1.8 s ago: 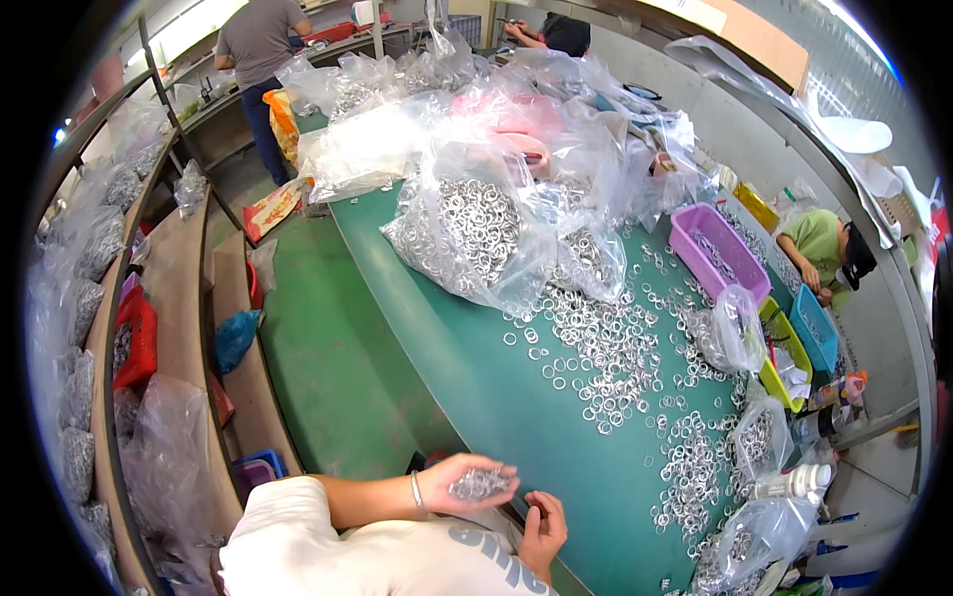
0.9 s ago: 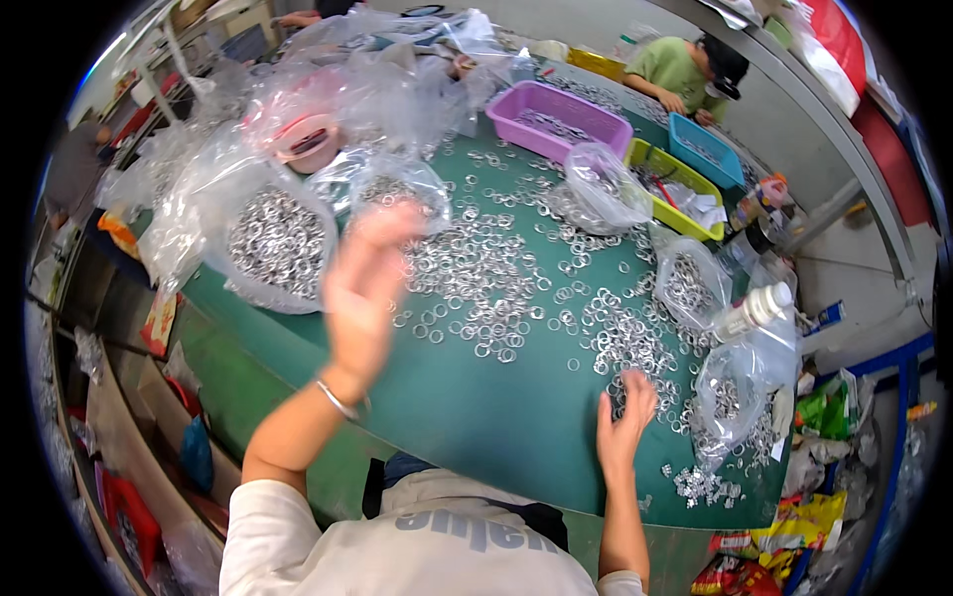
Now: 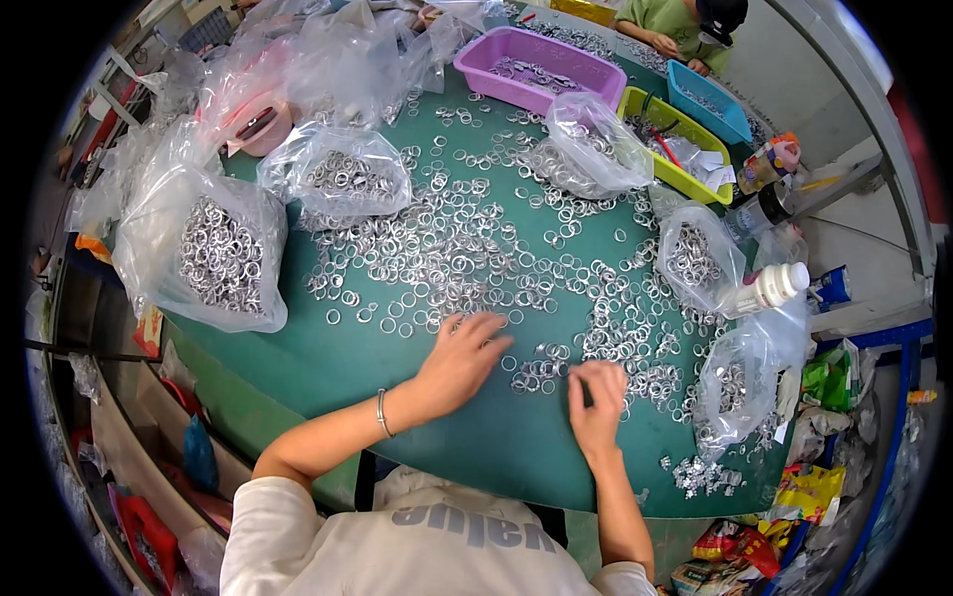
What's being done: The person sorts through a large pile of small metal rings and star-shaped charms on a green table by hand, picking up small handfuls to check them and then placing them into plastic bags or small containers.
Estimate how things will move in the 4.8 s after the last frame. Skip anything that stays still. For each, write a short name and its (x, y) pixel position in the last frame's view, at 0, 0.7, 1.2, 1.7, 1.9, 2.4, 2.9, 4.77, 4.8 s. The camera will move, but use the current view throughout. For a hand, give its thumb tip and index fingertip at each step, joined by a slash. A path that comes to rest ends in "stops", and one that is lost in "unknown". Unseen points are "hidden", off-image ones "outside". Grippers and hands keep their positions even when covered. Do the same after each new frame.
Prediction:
small bunch of metal rings: (541, 370) (535, 379) (551, 365) (594, 333) hidden hidden hidden hidden hidden
left hand: (485, 357)/(503, 336) (497, 365)/(532, 349) (483, 363)/(508, 346) (496, 398)/(516, 384) (470, 355)/(482, 333) (493, 308)/(499, 292) (488, 323)/(495, 305) (469, 290)/(486, 272) (470, 290)/(487, 270)
right hand: (562, 383)/(568, 369) (533, 398)/(534, 383) (532, 404)/(538, 379) (581, 343)/(589, 333) (549, 385)/(553, 375) (538, 312)/(541, 303) (543, 319)/(550, 312) (520, 369)/(523, 365) (518, 366)/(522, 361)

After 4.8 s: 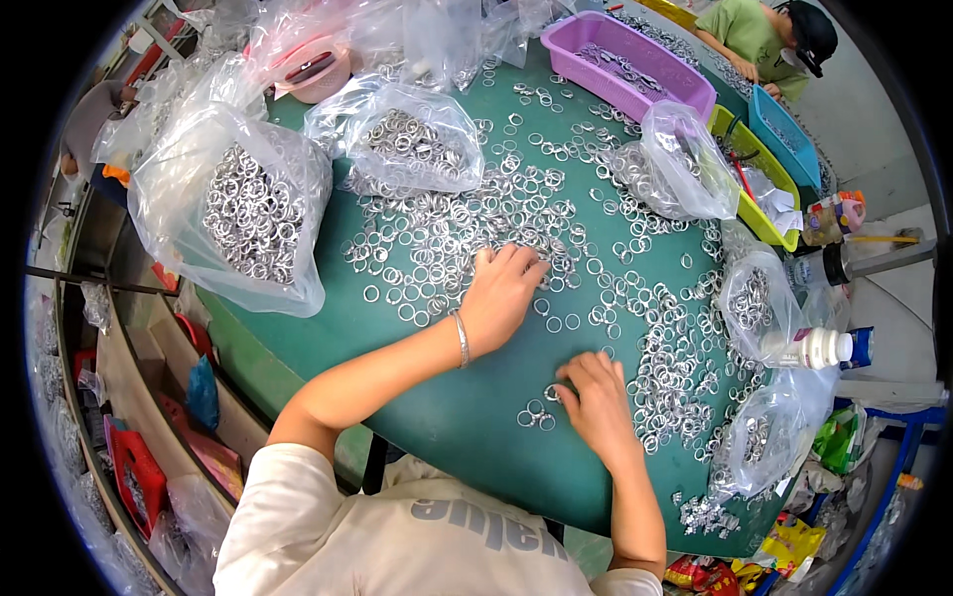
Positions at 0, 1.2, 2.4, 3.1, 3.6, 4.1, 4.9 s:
left hand: (526, 287)/(549, 270) (541, 376)/(547, 370) (566, 369)/(586, 363) (564, 391)/(583, 386) (560, 407)/(585, 405) (541, 416)/(577, 414) (565, 430)/(594, 422)
right hand: (561, 378)/(566, 374) (570, 402)/(571, 391) (582, 412)/(587, 404) (590, 406)/(597, 403) (624, 368)/(630, 364) (591, 444)/(599, 431) (666, 417)/(672, 414)

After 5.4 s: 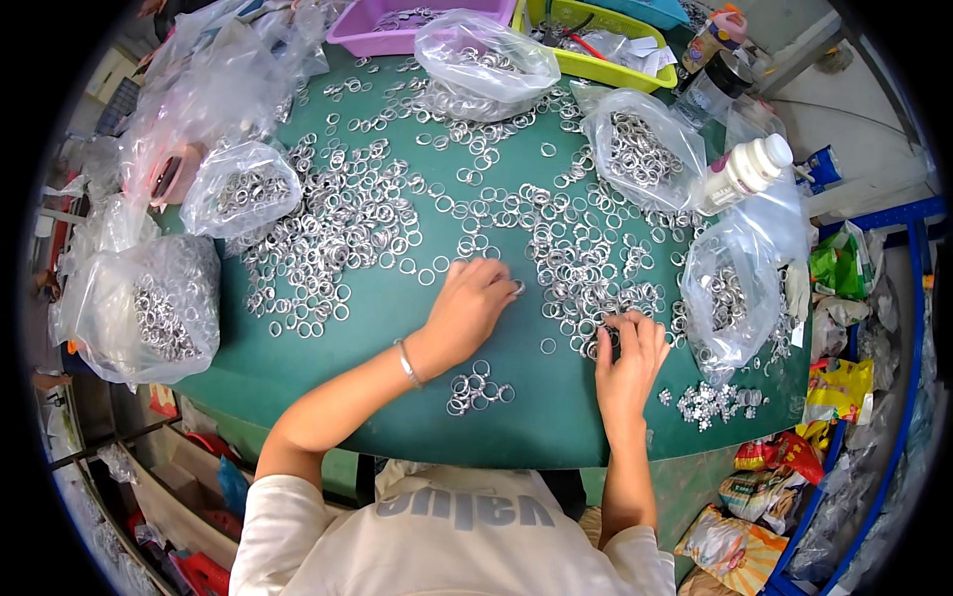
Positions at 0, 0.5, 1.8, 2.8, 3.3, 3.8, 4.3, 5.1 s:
left hand: (511, 300)/(515, 291) (529, 412)/(549, 398) (538, 372)/(554, 360) (491, 304)/(503, 289) (537, 254)/(544, 245) (492, 247)/(496, 239) (533, 286)/(548, 268) (474, 272)/(497, 247)
right hand: (597, 331)/(607, 319) (580, 400)/(581, 380) (600, 361)/(608, 357) (545, 352)/(549, 345) (570, 298)/(575, 289) (566, 307)/(569, 281) (552, 349)/(555, 315) (544, 357)/(542, 338)

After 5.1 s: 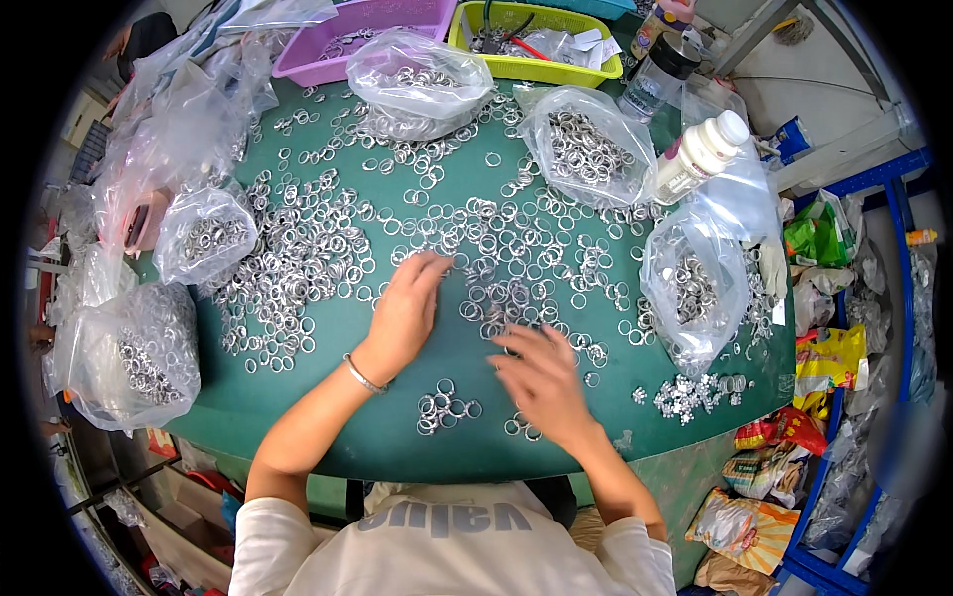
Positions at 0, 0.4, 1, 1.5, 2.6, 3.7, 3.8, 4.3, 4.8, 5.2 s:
left hand: (432, 291)/(451, 264) (476, 325)/(497, 306) (525, 315)/(547, 305) (524, 349)/(535, 340) (529, 314)/(535, 308) (464, 388)/(465, 380) (396, 407)/(397, 401) unknown
right hand: (510, 369)/(505, 350) (596, 321)/(602, 312) (606, 307)/(611, 303) (562, 392)/(567, 387) (574, 374)/(578, 364) (509, 372)/(505, 360) (489, 390)/(484, 377) (382, 475)/(374, 465) (363, 471)/(359, 458) (366, 462)/(361, 448)

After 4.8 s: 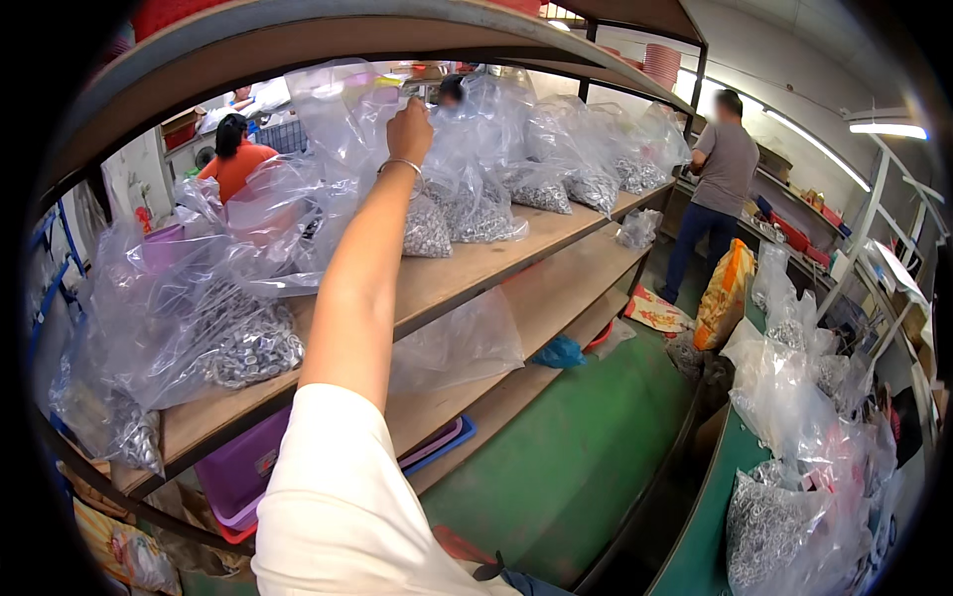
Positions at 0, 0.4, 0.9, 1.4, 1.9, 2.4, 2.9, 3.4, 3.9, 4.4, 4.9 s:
small metal ring: (412, 95) (351, 79) hidden hidden hidden hidden hidden hidden hidden hidden hidden
left hand: (427, 114)/(422, 112) (360, 84)/(355, 77) (386, 61)/(384, 53) (420, 78)/(423, 60) (399, 154)/(397, 146) (431, 77)/(428, 80) outside outside outside outside outside

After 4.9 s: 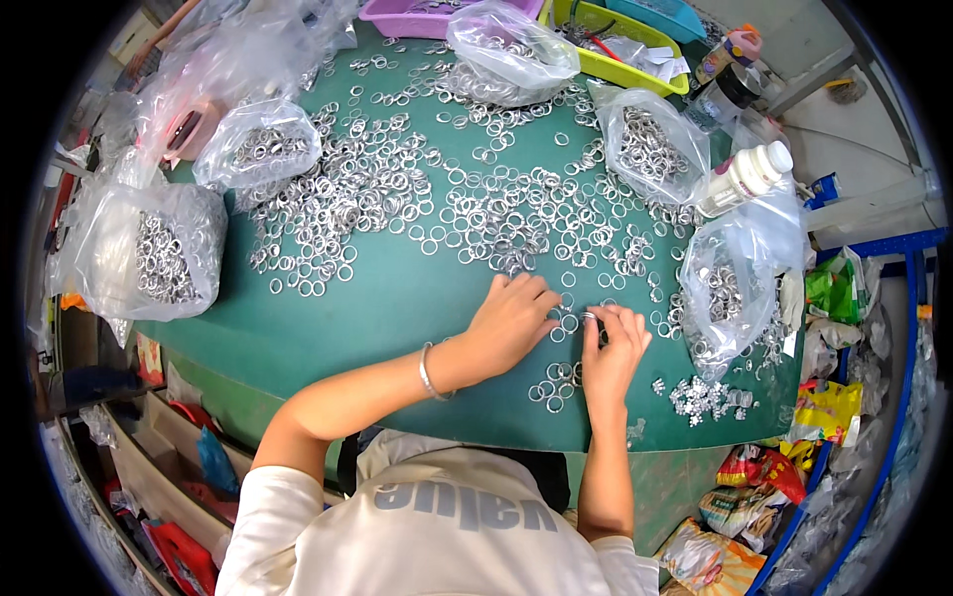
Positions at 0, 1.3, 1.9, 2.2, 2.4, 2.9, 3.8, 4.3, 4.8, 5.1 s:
left hand: (544, 323)/(555, 303) (471, 259)/(478, 245) (458, 286)/(466, 257) (454, 256)/(464, 236) (498, 235)/(509, 218) (457, 258)/(474, 232) (467, 272)/(472, 266) (442, 272)/(450, 251) (442, 280)/(443, 270) (435, 324)/(441, 308)
right hand: (588, 320)/(592, 312) (519, 297)/(521, 292) (540, 274)/(538, 265) (559, 264)/(564, 256) (549, 277)/(555, 271) (497, 338)/(499, 319) (500, 270)/(504, 256) (488, 244)/(493, 232) (501, 264)/(501, 250) (467, 287)/(469, 272)

